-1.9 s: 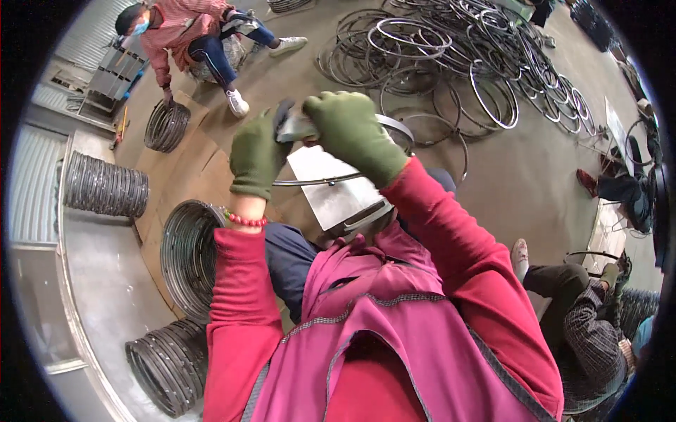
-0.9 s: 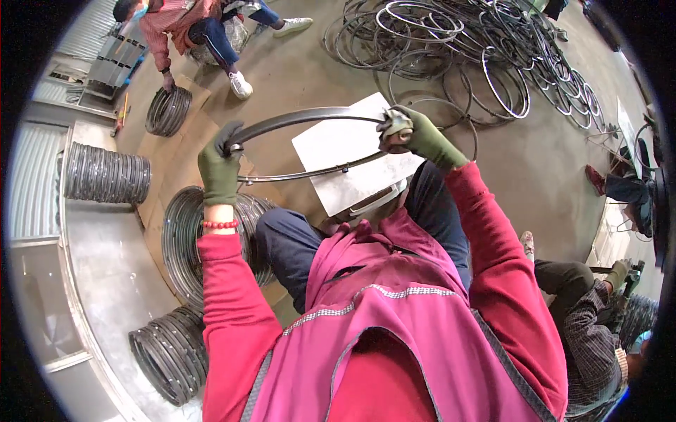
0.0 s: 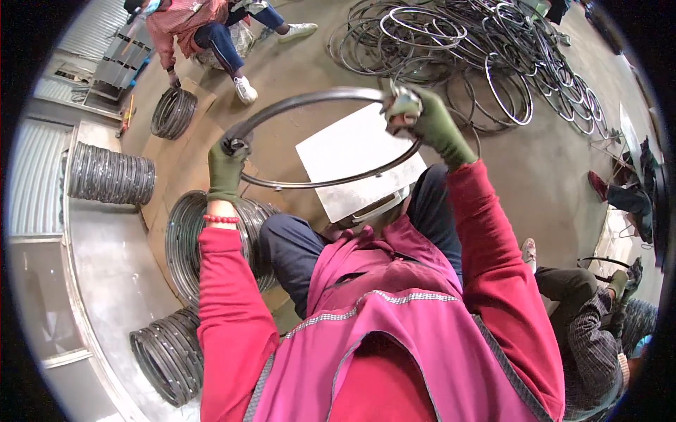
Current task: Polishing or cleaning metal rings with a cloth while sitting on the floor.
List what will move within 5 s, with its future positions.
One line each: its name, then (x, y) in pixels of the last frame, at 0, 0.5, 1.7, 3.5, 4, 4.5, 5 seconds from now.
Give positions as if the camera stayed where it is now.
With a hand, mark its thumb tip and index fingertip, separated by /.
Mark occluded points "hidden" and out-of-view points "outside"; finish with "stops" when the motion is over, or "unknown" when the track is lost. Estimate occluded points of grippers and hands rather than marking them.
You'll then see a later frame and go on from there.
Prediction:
metal ring: (325, 139) (347, 135) (323, 152) (186, 204) (200, 246) (208, 250) (225, 245)
crumpled polishing cloth: (401, 109) (385, 53) (321, 119) (278, 172) (241, 222) (247, 229) (334, 171)
left hand: (245, 140)/(246, 128) (301, 124)/(298, 97) (306, 121)/(305, 112) (174, 259)/(173, 255) (179, 286)/(179, 285) (185, 287)/(183, 287) (192, 283)/(187, 285)
right hand: (390, 120)/(389, 99) (380, 74)/(374, 50) (326, 137)/(324, 106) (283, 193)/(271, 184) (237, 233)/(240, 228) (243, 235)/(249, 232) (336, 179)/(340, 175)

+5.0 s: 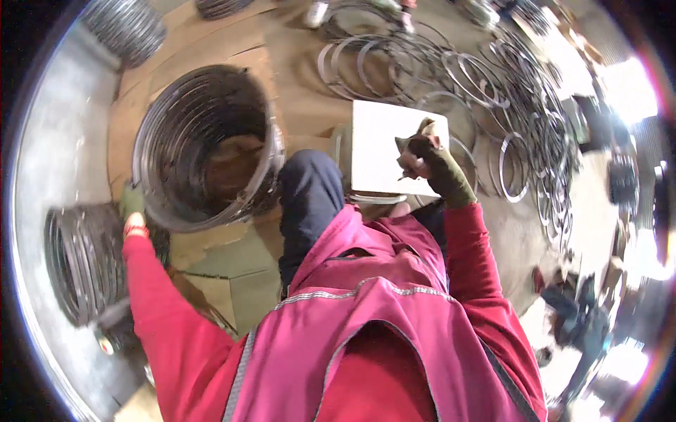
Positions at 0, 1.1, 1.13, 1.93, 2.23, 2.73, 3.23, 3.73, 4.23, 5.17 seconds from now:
metal ring: (444, 165) (444, 165) (444, 165) (442, 174) (440, 185) (457, 224) (472, 235) (501, 163) (439, 123) (464, 133)
crumpled polishing cloth: (416, 151) (439, 248) (438, 246) (404, 177) (402, 192) (435, 252) (481, 259) (530, 248) (465, 214) (567, 156)
left hand: (146, 173)/(137, 173) (386, 168)/(399, 137) (386, 169)/(400, 138) (385, 173)/(401, 141) (387, 176)/(401, 144) (384, 175)/(397, 143) (388, 181)/(383, 163) (410, 99)/(416, 113) (450, 12)/(458, 24) (450, 94)/(445, 91)
right hand: (415, 159)/(416, 157) (439, 243)/(437, 244) (439, 242)/(436, 243) (397, 181)/(397, 181) (402, 197)/(403, 201) (434, 254)/(437, 259) (471, 260)/(478, 257) (524, 247)/(530, 237) (459, 218)/(463, 202) (552, 158)/(576, 143)

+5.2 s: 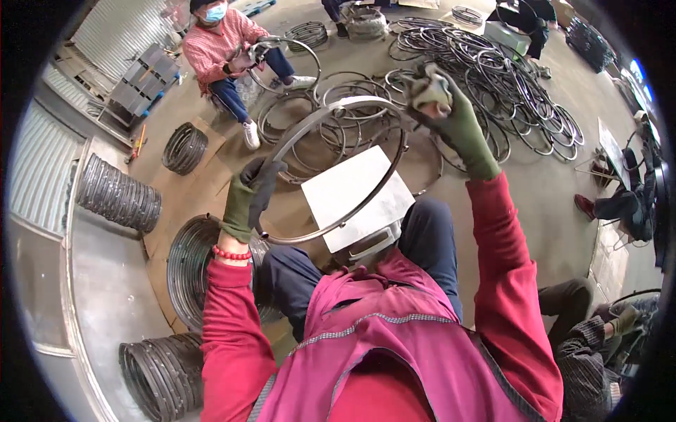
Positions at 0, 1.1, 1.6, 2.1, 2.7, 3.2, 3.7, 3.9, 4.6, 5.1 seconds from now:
metal ring: (331, 171) (346, 184) (335, 189) (345, 200) (339, 195) (344, 190) (355, 189) (344, 190) (343, 189) (357, 164)
crumpled polishing cloth: (429, 93) (291, 166) (382, 161) (266, 195) (264, 204) (376, 156) (303, 175) (373, 158) (323, 161) (379, 128)
left hand: (276, 168)/(282, 164) (295, 175)/(290, 155) (268, 184)/(269, 172) (273, 196)/(270, 187) (275, 202)/(266, 184) (287, 177)/(283, 163) (304, 178)/(301, 159) (283, 180)/(285, 165) (279, 180)/(278, 167) (275, 187)/(265, 150)
right hand: (415, 113)/(428, 72) (310, 168)/(308, 155) (377, 171)/(378, 148) (275, 210)/(279, 207) (280, 196)/(281, 192) (373, 167)/(372, 143) (319, 178)/(320, 156) (369, 169)/(371, 137) (335, 172)/(334, 145) (387, 144)/(381, 113)

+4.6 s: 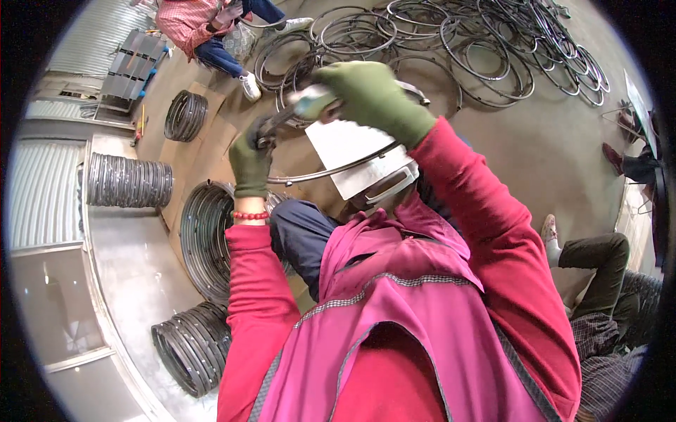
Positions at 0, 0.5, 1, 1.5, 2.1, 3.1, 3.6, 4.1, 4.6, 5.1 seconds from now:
metal ring: (344, 132) (355, 102) (372, 110) (363, 114) (323, 125) (330, 118) (357, 111) (340, 119) (348, 110) (327, 112)
crumpled polishing cloth: (315, 103) (376, 57) (387, 22) (329, 100) (381, 98) (401, 104) (315, 104) (417, 106) (299, 95) (395, 80)
left hand: (269, 133)/(266, 118) (266, 141)/(246, 103) (321, 111)/(316, 89) (305, 114)/(296, 79) (258, 133)/(259, 116) (261, 116)/(269, 96) (314, 98)/(313, 77) (271, 118)/(279, 98) (295, 100)/(287, 81) (258, 125)/(252, 103)
right hand: (331, 113)/(325, 84) (389, 75)/(377, 39) (386, 34)/(379, 23) (345, 103)/(345, 84) (373, 108)/(372, 80) (391, 116)/(391, 91) (327, 106)/(321, 83) (406, 117)/(405, 91) (324, 97)/(309, 72) (385, 96)/(383, 68)

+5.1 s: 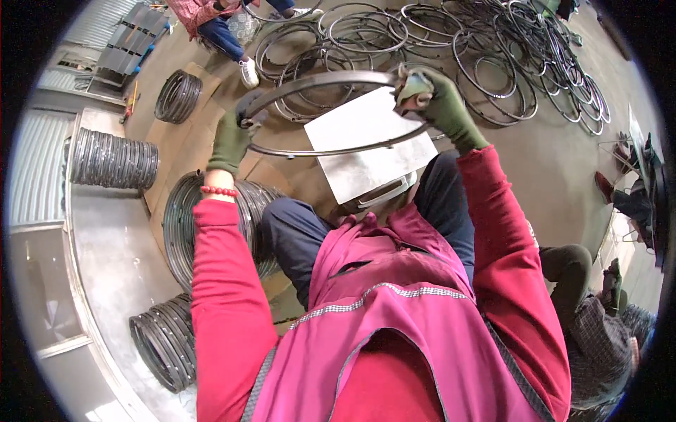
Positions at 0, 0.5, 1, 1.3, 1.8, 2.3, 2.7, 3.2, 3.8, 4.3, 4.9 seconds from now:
metal ring: (336, 114) (377, 114) (367, 118) (360, 123) (351, 122) (349, 119) (372, 117) (344, 116) (364, 114) (353, 124) (360, 125)
crumpled polishing cloth: (413, 91) (358, 65) (340, 94) (288, 114) (393, 98) (421, 105) (314, 98) (408, 90) (442, 47) (297, 106) (316, 103)
left hand: (259, 118)/(255, 94) (330, 107)/(330, 77) (296, 113)/(297, 84) (289, 116)/(293, 89) (278, 107)/(286, 86) (272, 111)/(279, 90) (325, 96)/(318, 72) (258, 132)/(253, 102) (299, 108)/(302, 80) (290, 112)/(293, 87) (296, 105)/(305, 86)
right hand: (401, 105)/(402, 76) (357, 76)/(355, 53) (358, 92)/(360, 77) (305, 116)/(310, 100) (389, 114)/(389, 78) (413, 115)/(416, 84) (335, 93)/(335, 77) (400, 104)/(402, 69) (429, 65)/(429, 29) (312, 116)/(320, 89) (341, 113)/(339, 80)

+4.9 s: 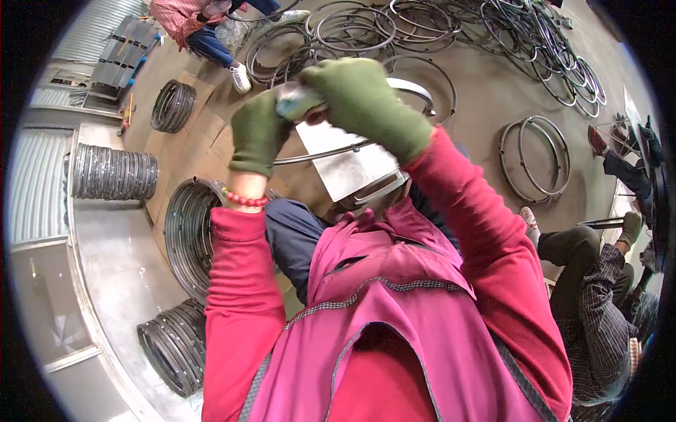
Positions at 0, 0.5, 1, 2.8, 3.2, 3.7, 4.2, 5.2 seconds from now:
metal ring: (345, 121) (330, 121) (310, 128) (324, 128) (340, 124) (320, 128) (352, 114) (323, 124)
crumpled polishing cloth: (300, 103) (385, 94) (381, 98) (405, 99) (266, 121) (384, 96) (356, 62) (313, 96)
left hand: (281, 107)/(288, 88) (262, 115)/(263, 97) (242, 132)/(243, 113) (252, 127)/(254, 109) (270, 118)/(268, 100) (237, 136)/(237, 121) (293, 107)/(288, 74) (238, 121)/(233, 117)
right hand: (325, 111)/(321, 79) (372, 104)/(377, 76) (362, 107)/(366, 78) (389, 109)/(391, 82) (286, 129)/(285, 101) (376, 108)/(374, 78) (358, 72)/(353, 55) (331, 101)/(331, 82)

